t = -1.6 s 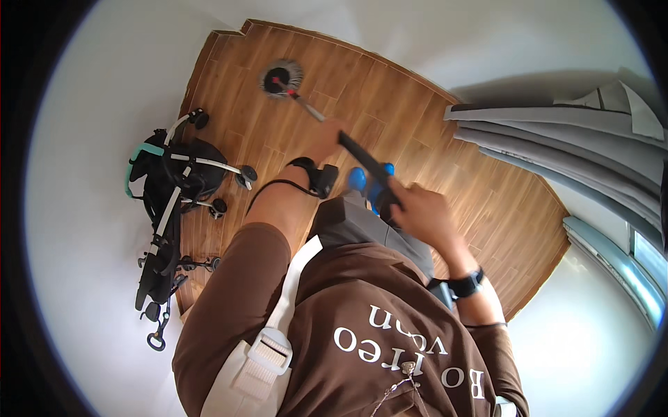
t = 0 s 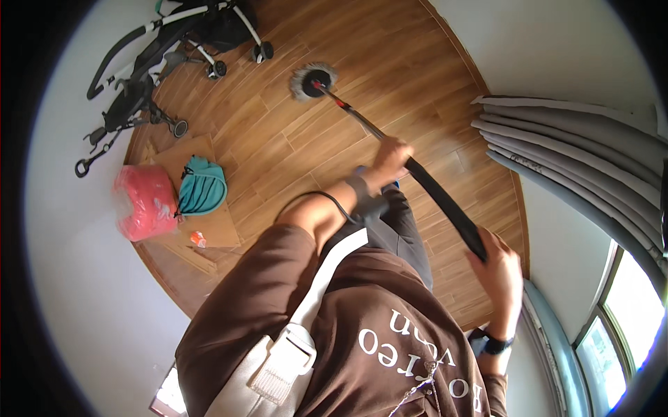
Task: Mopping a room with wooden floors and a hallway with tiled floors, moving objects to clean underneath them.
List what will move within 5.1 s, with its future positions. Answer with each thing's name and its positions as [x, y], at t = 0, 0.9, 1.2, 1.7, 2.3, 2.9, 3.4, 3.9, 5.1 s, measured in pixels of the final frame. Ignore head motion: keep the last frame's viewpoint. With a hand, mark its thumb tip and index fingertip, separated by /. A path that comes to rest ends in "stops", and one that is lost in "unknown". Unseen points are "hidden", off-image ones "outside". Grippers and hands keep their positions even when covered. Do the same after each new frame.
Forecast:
spin mop with black handle: [374, 130] [306, 183] [419, 243] [507, 293] [538, 257] [545, 320] [529, 315] [512, 353] [495, 360]
left hand: [411, 166]/[408, 159] [331, 188]/[333, 183] [431, 245]/[434, 244] [492, 297]/[497, 297] [514, 252]/[515, 254] [517, 325]/[522, 326] [507, 302]/[509, 300] [492, 344]/[494, 345] [482, 346]/[482, 347]
right hand: [473, 256]/[484, 232] [383, 267]/[388, 256] [479, 339]/[487, 328] [496, 380]/[504, 374] [531, 336]/[538, 330] [534, 386]/[537, 383] [511, 367]/[511, 366] [486, 390]/[489, 391] [466, 386]/[467, 386]

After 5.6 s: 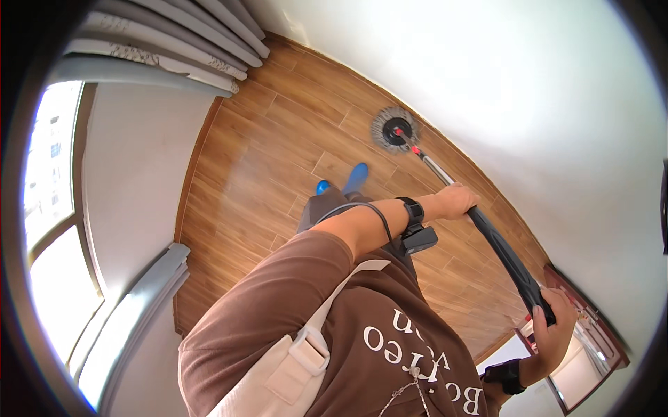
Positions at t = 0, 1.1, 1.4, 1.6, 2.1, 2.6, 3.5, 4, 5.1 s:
spin mop with black handle: [446, 178] [429, 221] [478, 242] [434, 249] [320, 246] [400, 279] [318, 304] [383, 335] [316, 360]
left hand: [465, 215]/[469, 206] [455, 232]/[457, 222] [493, 256]/[495, 247] [460, 253]/[459, 246] [343, 232]/[341, 224] [445, 275]/[443, 270] [347, 284]/[344, 280] [426, 329]/[424, 324] [352, 353]/[348, 352]
right hand: [537, 312]/[544, 292] [523, 308]/[526, 298] [543, 330]/[544, 324] [531, 316]/[530, 311] [415, 292]/[409, 276] [506, 354]/[502, 339] [395, 337]/[382, 329] [455, 394]/[452, 384] outside

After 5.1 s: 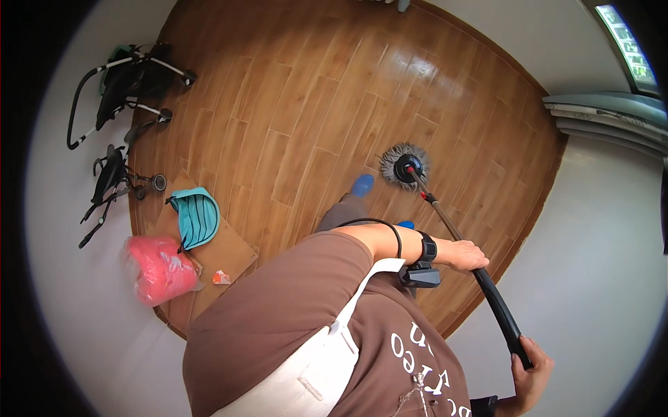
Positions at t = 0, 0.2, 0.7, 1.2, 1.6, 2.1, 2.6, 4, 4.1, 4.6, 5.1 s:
spin mop with black handle: [453, 231] [428, 212] [322, 167] [422, 289] [318, 243] [235, 205] [278, 251] [421, 340] [429, 328] [454, 338] [474, 336]
left hand: [471, 273]/[474, 267] [452, 249]/[451, 246] [348, 183]/[347, 180] [444, 317]/[446, 308] [362, 257]/[360, 253] [280, 210]/[281, 211] [330, 273]/[327, 269] [406, 332]/[411, 333] [410, 319]/[416, 320] [428, 338]/[431, 338] [445, 334]/[449, 334]
right hand: [516, 360]/[523, 340] [512, 333]/[518, 319] [392, 262]/[397, 249] [466, 397]/[474, 387] [396, 349]/[398, 339] [296, 293]/[289, 268] [324, 385]/[324, 379] [399, 401]/[403, 402] [409, 391]/[413, 391] [434, 403]/[441, 400] [450, 395]/[453, 393]

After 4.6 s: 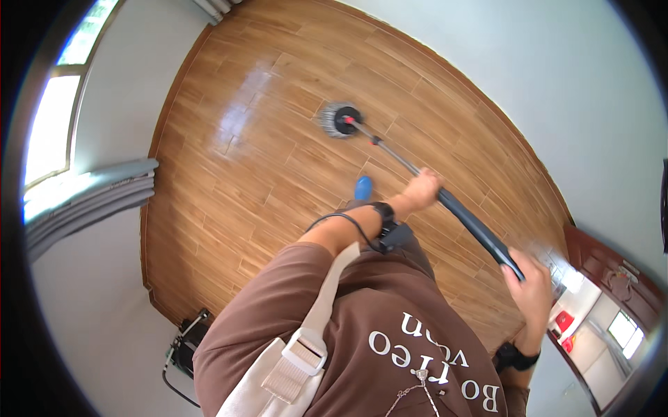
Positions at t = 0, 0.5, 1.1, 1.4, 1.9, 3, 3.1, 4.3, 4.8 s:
spin mop with black handle: [413, 170] [438, 122] [485, 100] [520, 99] [441, 25] [552, 158] [552, 153] [579, 184] [594, 241]
left hand: [436, 195]/[437, 190] [444, 164]/[449, 155] [486, 142]/[488, 132] [525, 153]/[527, 144] [429, 65]/[434, 56] [519, 175]/[523, 172] [518, 168]/[521, 164] [549, 193]/[551, 190] [574, 252]/[575, 249]
right hand: [507, 268]/[514, 251] [530, 212]/[531, 204] [578, 172]/[575, 159] [605, 180]/[603, 172] [512, 79]/[508, 73] [586, 226]/[584, 229] [585, 222]/[583, 225] [605, 229]/[605, 225] [609, 287]/[609, 286]

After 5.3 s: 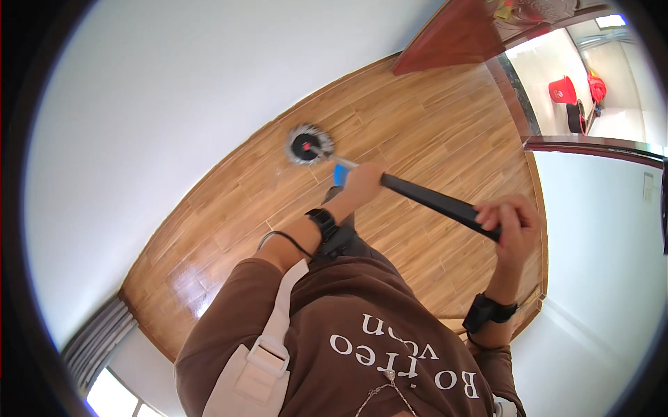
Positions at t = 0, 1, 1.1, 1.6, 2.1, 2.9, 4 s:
spin mop with black handle: [350, 166] [366, 48] [353, 51] [297, 126] [364, 82] [439, 42] [408, 76]
dark red door: [485, 26] [485, 26] [485, 26] [493, 15] [554, 78] [564, 99] [497, 11]
left hand: [384, 181]/[383, 177] [354, 45]/[349, 45] [319, 45]/[313, 48] [249, 147]/[255, 149] [327, 92]/[331, 93] [424, 40]/[420, 40] [422, 76]/[413, 76]
right hand: [500, 203]/[492, 205] [534, 24]/[542, 9] [529, 6]/outside [524, 3]/outside [577, 107]/[582, 101] [577, 121]/[580, 118] outside

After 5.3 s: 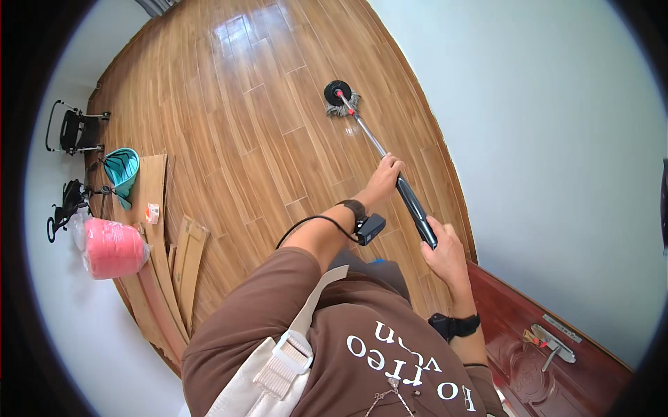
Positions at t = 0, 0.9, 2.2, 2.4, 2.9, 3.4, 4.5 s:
spin mop with black handle: [381, 150] [376, 39] [278, 14] [329, 16] [270, 20] [189, 33] [153, 75]
left hand: [399, 181]/[404, 166] [392, 65]/[394, 60] [302, 34]/[306, 31] [370, 36]/[376, 33] [307, 36]/[312, 33] [221, 38]/[221, 36] [181, 78]/[182, 78]
right hand: [429, 242]/[434, 217] [435, 81]/[428, 61] [330, 11]/[322, 4] outside outside [209, 11]/[205, 9] [171, 54]/[166, 54]

